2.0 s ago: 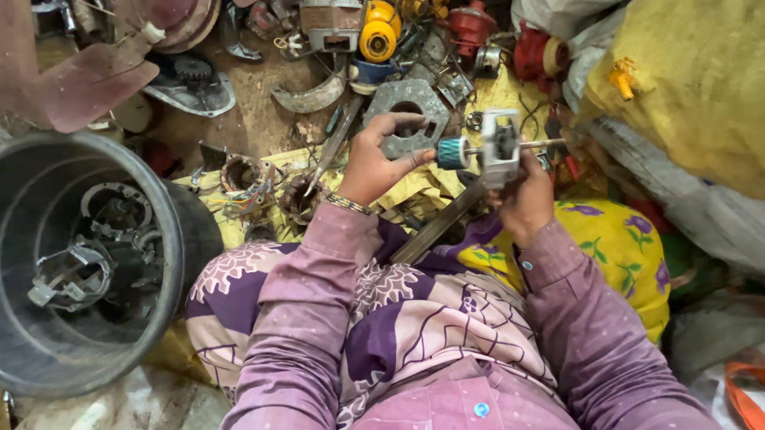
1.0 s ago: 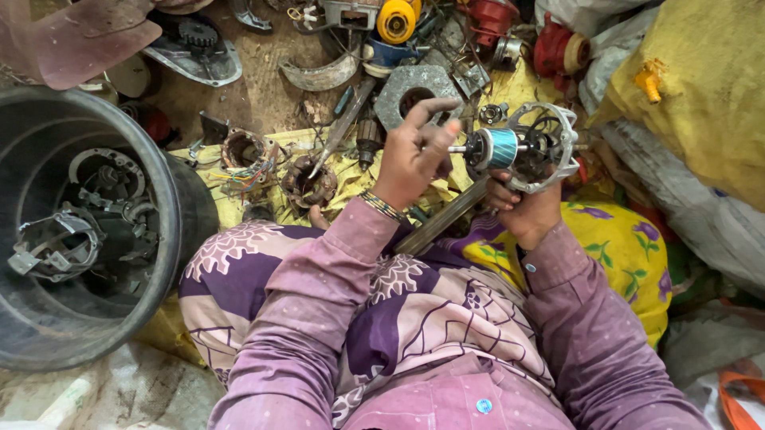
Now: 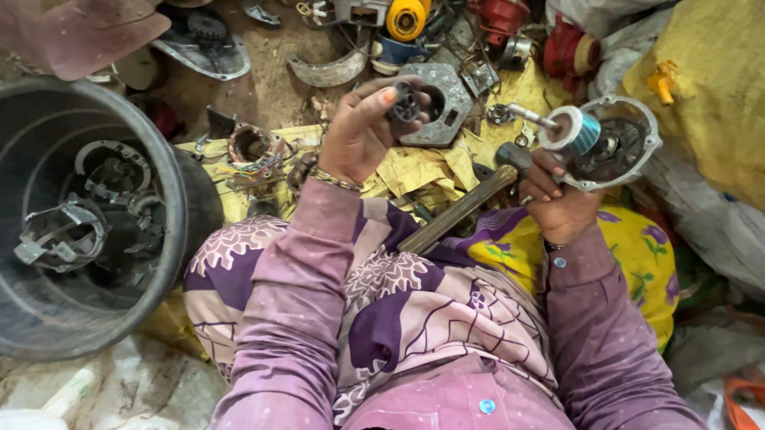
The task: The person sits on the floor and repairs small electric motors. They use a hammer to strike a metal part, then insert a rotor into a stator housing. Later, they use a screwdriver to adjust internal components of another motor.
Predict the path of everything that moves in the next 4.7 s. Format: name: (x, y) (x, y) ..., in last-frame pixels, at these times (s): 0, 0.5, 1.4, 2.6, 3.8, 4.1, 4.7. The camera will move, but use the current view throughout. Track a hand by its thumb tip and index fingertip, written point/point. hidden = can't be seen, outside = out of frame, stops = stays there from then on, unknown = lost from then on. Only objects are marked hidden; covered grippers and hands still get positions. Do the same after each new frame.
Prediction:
teal rotor with shaft and silver housing: (595, 139) (579, 140) (570, 141) (558, 145) (529, 159) (520, 171) (532, 159)
small black round cap: (405, 103) (392, 79) (408, 106) hidden (397, 126) stops
left hand: (384, 94)/(410, 81) (362, 70)/(408, 71) (396, 82)/(410, 87) (474, 163)/(461, 81) (497, 170)/(513, 142) (492, 187)/(473, 130) (486, 176)/(492, 132)
right hand: (591, 151)/(565, 154) (586, 147)/(551, 151) (589, 146)/(539, 148) (574, 148)/(528, 151) (560, 149)/(510, 163) (532, 165)/(501, 156) (567, 148)/(519, 160)

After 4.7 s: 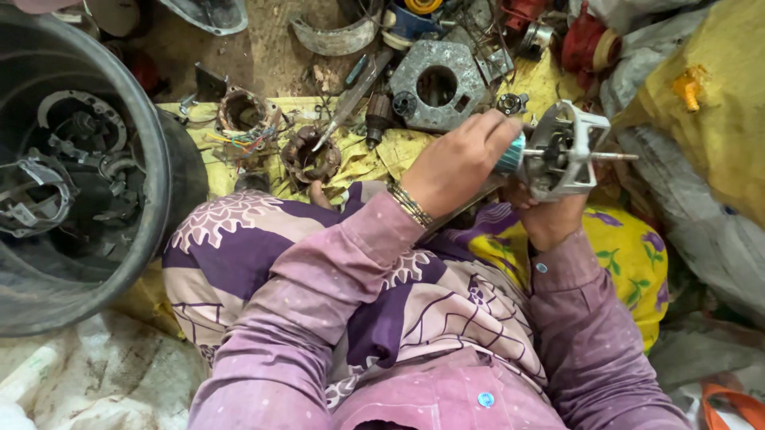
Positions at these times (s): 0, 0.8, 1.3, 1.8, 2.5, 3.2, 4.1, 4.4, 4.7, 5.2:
teal rotor with shaft and silver housing: (550, 153) (543, 174) (520, 161) (521, 164) (516, 164) (505, 177) (526, 148) (509, 180) (531, 153) (524, 185)
left hand: (502, 166)/(516, 121) (502, 181)/(511, 153) (487, 183)/(493, 150) (492, 188)/(498, 143) (502, 176)/(504, 129) (470, 217)/(480, 187) (493, 184)/(511, 133) (471, 222)/(496, 190) (505, 183)/(520, 127) (495, 219)/(512, 180)
right hand: (584, 145)/(533, 153) (602, 155)/(553, 139) (572, 143)/(524, 158) (582, 144)/(531, 147) (572, 149)/(523, 154) (556, 154)/(509, 161) (578, 143)/(531, 148) (559, 158)/(515, 166) (586, 148)/(537, 146) (585, 160)/(539, 153)

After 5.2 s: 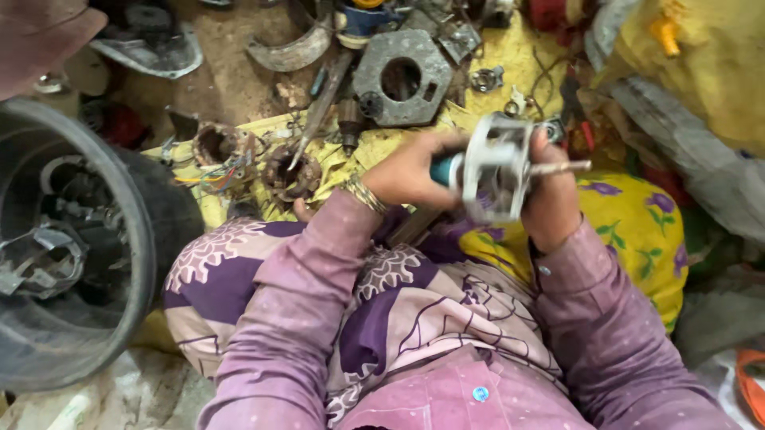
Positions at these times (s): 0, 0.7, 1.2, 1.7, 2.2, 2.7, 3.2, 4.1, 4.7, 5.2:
teal rotor with shaft and silver housing: (488, 170) (449, 140) (453, 187) (422, 245) (452, 292) (431, 239) (389, 214) (340, 185) (390, 191) (439, 256)
left hand: (464, 211)/(474, 168) (402, 143)/(409, 125) (407, 178)/(411, 166) (384, 222)/(386, 219) (410, 278)/(413, 270) (384, 230)/(390, 220) (356, 194)/(345, 180) (319, 193)/(298, 168) (352, 204)/(348, 176) (408, 229)/(405, 211)
right hand: (544, 133)/(499, 134) (512, 163)/(559, 79) (444, 240)/(466, 142) (568, 272)/(528, 202) (462, 263)/(445, 223) (478, 339)/(490, 270) (424, 317)/(375, 299) (473, 227)/(413, 244) (416, 288)/(428, 216) (454, 314)/(413, 218)

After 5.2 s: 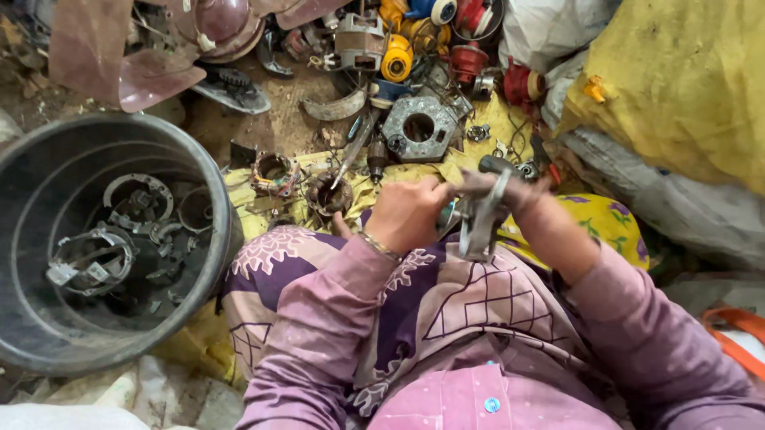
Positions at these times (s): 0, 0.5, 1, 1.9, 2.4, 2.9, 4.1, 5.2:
teal rotor with shaft and silver housing: (476, 215) (464, 205) (447, 173) (498, 228) (501, 212) (437, 61) (469, 70) (430, 114)
left hand: (443, 211)/(442, 195) (432, 208)/(431, 180) (412, 192)/(404, 163) (461, 242)/(473, 210) (465, 238)/(471, 184) (306, 85)/(310, 89) (355, 109)/(356, 117) (369, 120)/(366, 127)
right hand: (505, 219)/(460, 180) (523, 165)/(477, 183) (473, 239)/(468, 202) (477, 280)/(517, 194) (475, 254)/(546, 148) (410, 105)/(455, 52) (438, 105)/(489, 33) (417, 144)/(461, 79)

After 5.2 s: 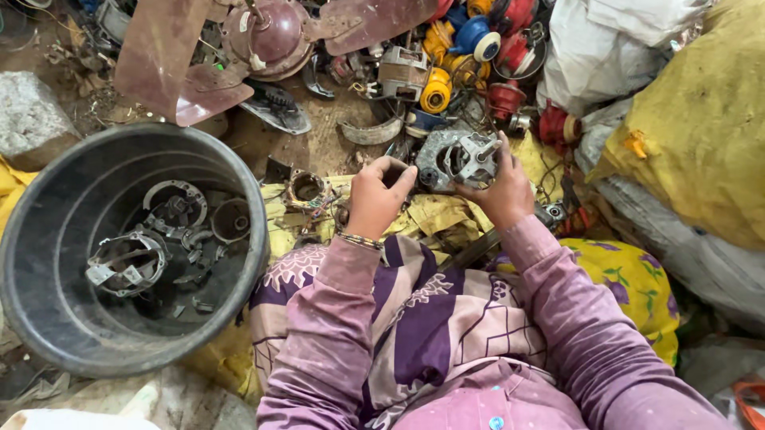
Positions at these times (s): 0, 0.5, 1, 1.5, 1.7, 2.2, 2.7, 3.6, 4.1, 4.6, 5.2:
teal rotor with shaft and silver housing: (470, 161) (458, 168) (558, 128) (500, 142) (498, 162) (447, 186) (443, 187) (465, 170) (536, 140) (484, 169) (464, 184)
left hand: (414, 169)/(409, 174) (417, 176)/(408, 179) (409, 172)/(401, 175) (395, 159)/(390, 162) (407, 161)/(393, 141) (467, 213)/(447, 167) (467, 204)/(437, 168) (415, 161)/(411, 152) (419, 170)/(416, 165) (424, 170)/(420, 167) (428, 172)/(423, 168)
right hand: (455, 190)/(505, 131) (448, 198)/(496, 136) (533, 160)/(572, 123) (539, 148)/(506, 148) (560, 147)/(479, 168) (470, 195)/(454, 219) (455, 225)/(489, 169) (445, 190)/(488, 144) (491, 174)/(549, 126) (459, 188)/(494, 151) (451, 217)/(488, 167)

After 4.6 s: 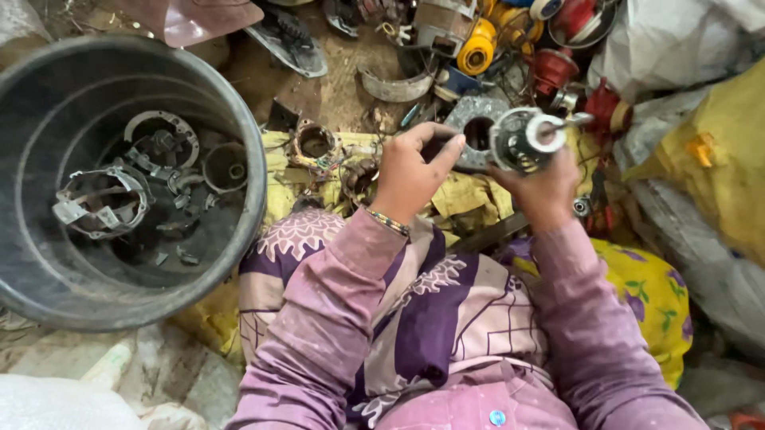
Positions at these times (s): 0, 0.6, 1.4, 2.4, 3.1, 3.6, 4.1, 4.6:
teal rotor with shaft and silver housing: (526, 140) (497, 153) (580, 137) (519, 150) (518, 98) (343, 89) hidden hidden
left hand: (462, 133)/(456, 127) (466, 135)/(460, 130) (465, 138)/(459, 133) (463, 138)/(454, 144) (352, 75)/(378, 95) (363, 84)/(367, 89) (462, 6)/outside outside
right hand: (492, 157)/(543, 119) (475, 187)/(528, 137) (533, 160)/(590, 131) (538, 171)/(499, 174) (520, 121)/(487, 138) (480, 214)/(489, 189) (530, 142)/(530, 141) (517, 149)/(515, 150)

